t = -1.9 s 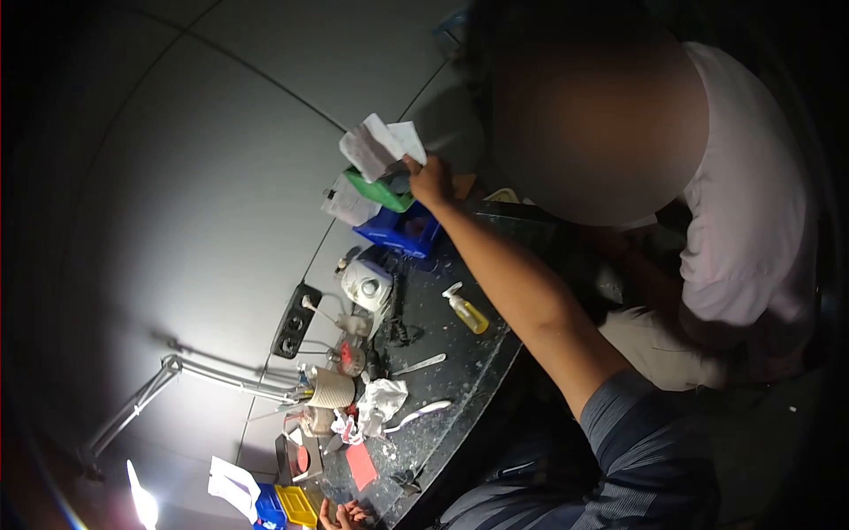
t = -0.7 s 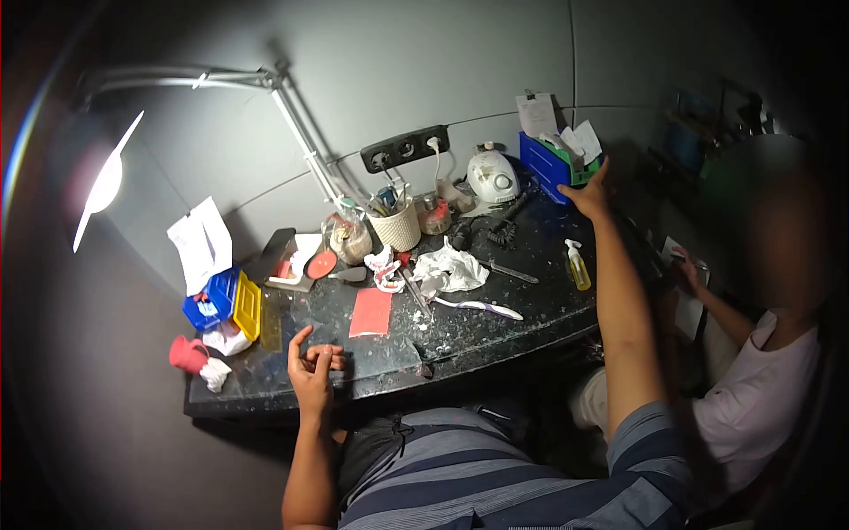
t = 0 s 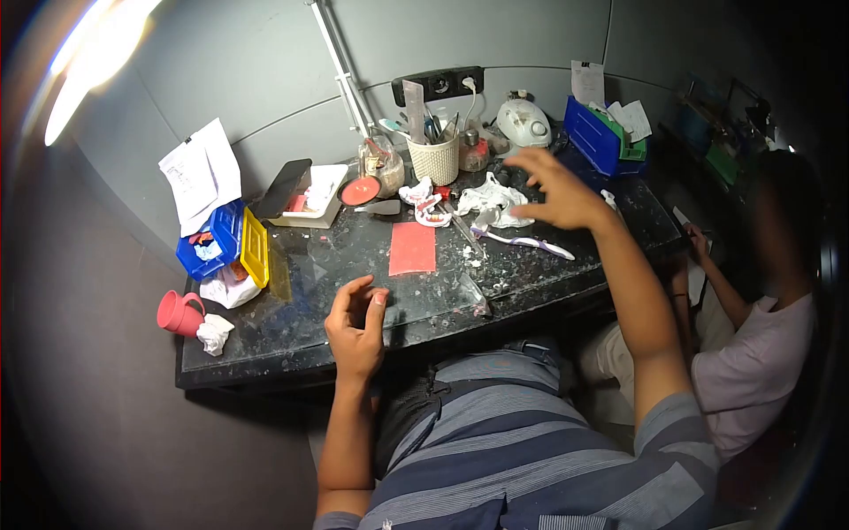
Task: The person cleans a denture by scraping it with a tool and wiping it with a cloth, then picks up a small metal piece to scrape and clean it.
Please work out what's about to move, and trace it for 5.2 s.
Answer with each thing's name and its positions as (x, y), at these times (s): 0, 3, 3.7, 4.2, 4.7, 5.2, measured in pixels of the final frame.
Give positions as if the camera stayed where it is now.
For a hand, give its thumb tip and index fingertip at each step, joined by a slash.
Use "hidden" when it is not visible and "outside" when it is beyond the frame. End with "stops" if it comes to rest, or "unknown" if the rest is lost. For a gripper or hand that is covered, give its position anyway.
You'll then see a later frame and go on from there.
thin metal scraping tool: (554, 214) (554, 214) (546, 208) (538, 201) (510, 255) (514, 265)

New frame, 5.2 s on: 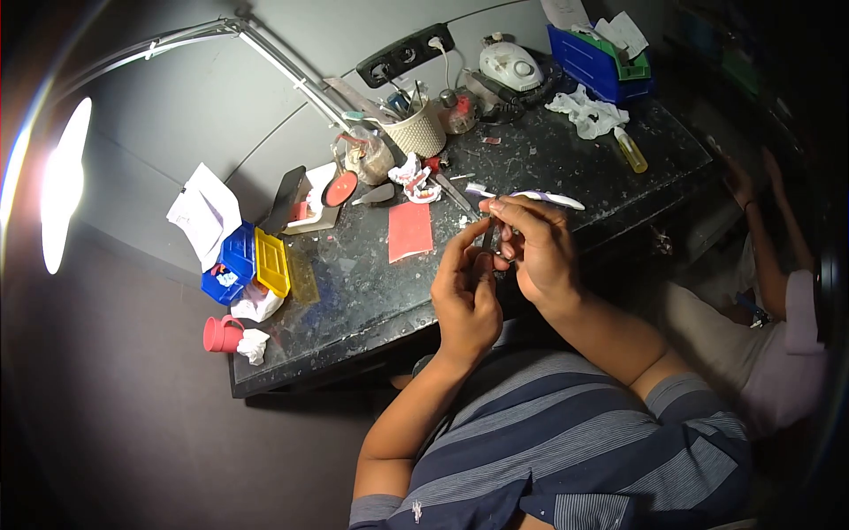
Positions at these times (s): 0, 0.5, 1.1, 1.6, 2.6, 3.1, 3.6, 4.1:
thin metal scraping tool: (492, 236) (493, 232) (483, 236) (462, 244) (450, 267) hidden hidden hidden
small shiny wrapper: (479, 277) (479, 277) (479, 277) (479, 277) (472, 271) (479, 286) (488, 259) (503, 197)
left hand: (487, 259)/(486, 222) (489, 258)/(487, 221) (482, 260)/(479, 222) (466, 258)/(458, 222) (458, 273)/(458, 260) (457, 286)/(467, 271) (474, 284)/(475, 271) (439, 265)/(439, 263)
right hand: (502, 206)/(486, 208) (503, 201)/(489, 199) (494, 206)/(480, 209) (542, 155)/(530, 155) (510, 265)/(503, 256) (498, 300)/(492, 288) (494, 286)/(495, 252) (539, 211)/(544, 208)

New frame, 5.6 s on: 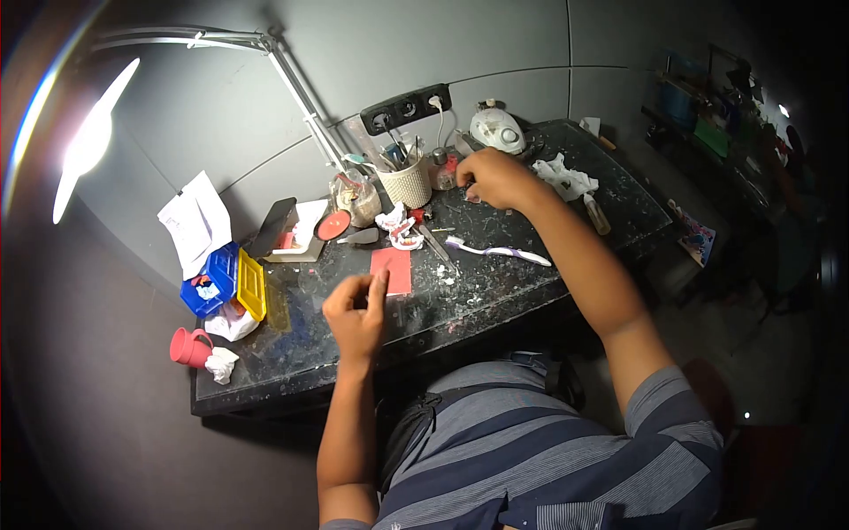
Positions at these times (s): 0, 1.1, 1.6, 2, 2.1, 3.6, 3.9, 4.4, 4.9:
left hand: (381, 271)/(376, 285) (386, 224)/(383, 227) (389, 223)/(388, 230) (392, 225)/(385, 233) (393, 224)/(386, 232) (407, 229)/(407, 227) stops
right hand: (475, 198)/(469, 184) (456, 216)/(444, 205) (457, 216)/(445, 204) (456, 211)/(446, 194) (456, 210)/(447, 194) (421, 233)/(415, 236) (421, 236)/(414, 240) (422, 238)/(414, 241) (424, 230)/(417, 234)

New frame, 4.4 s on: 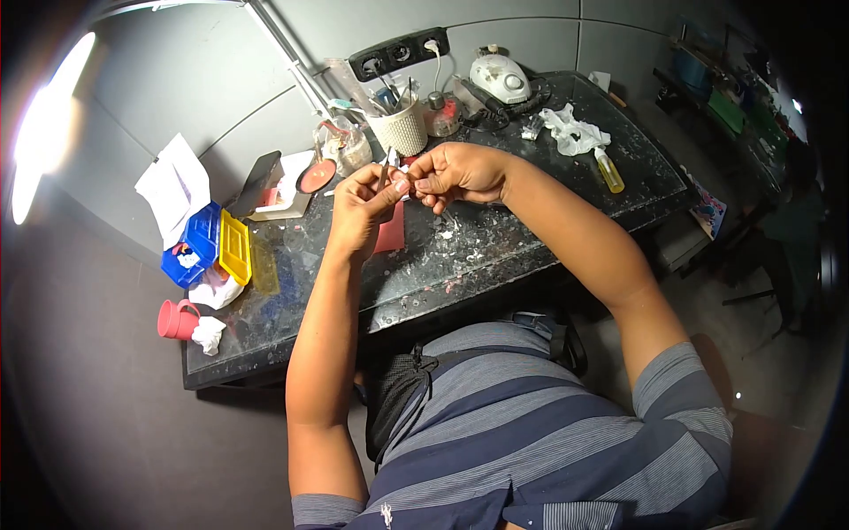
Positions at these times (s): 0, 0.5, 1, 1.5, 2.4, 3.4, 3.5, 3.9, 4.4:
thin metal scraping tool: (385, 171) (380, 171) (379, 169) (378, 171) (400, 184) (401, 181) (401, 181) (399, 176) (403, 169)
small pink denture piece: (407, 180) (405, 175) (401, 177) (402, 175) (407, 164) (408, 169) (408, 169) (406, 167) (409, 160)
left hand: (403, 184)/(399, 179) (400, 180)/(398, 177) (395, 175)/(394, 177) (392, 175)/(392, 178) (401, 181)/(417, 191) (402, 178)/(417, 203) (401, 176)/(412, 209) (397, 172)/(402, 214) (401, 173)/(403, 213)
right hand: (416, 187)/(407, 191) (418, 178)/(411, 182) (413, 183)/(411, 184) (411, 177)/(413, 177) (418, 150)/(419, 147) (417, 153)/(417, 155) (416, 156)/(416, 157) (415, 162)/(411, 158) (417, 153)/(413, 155)

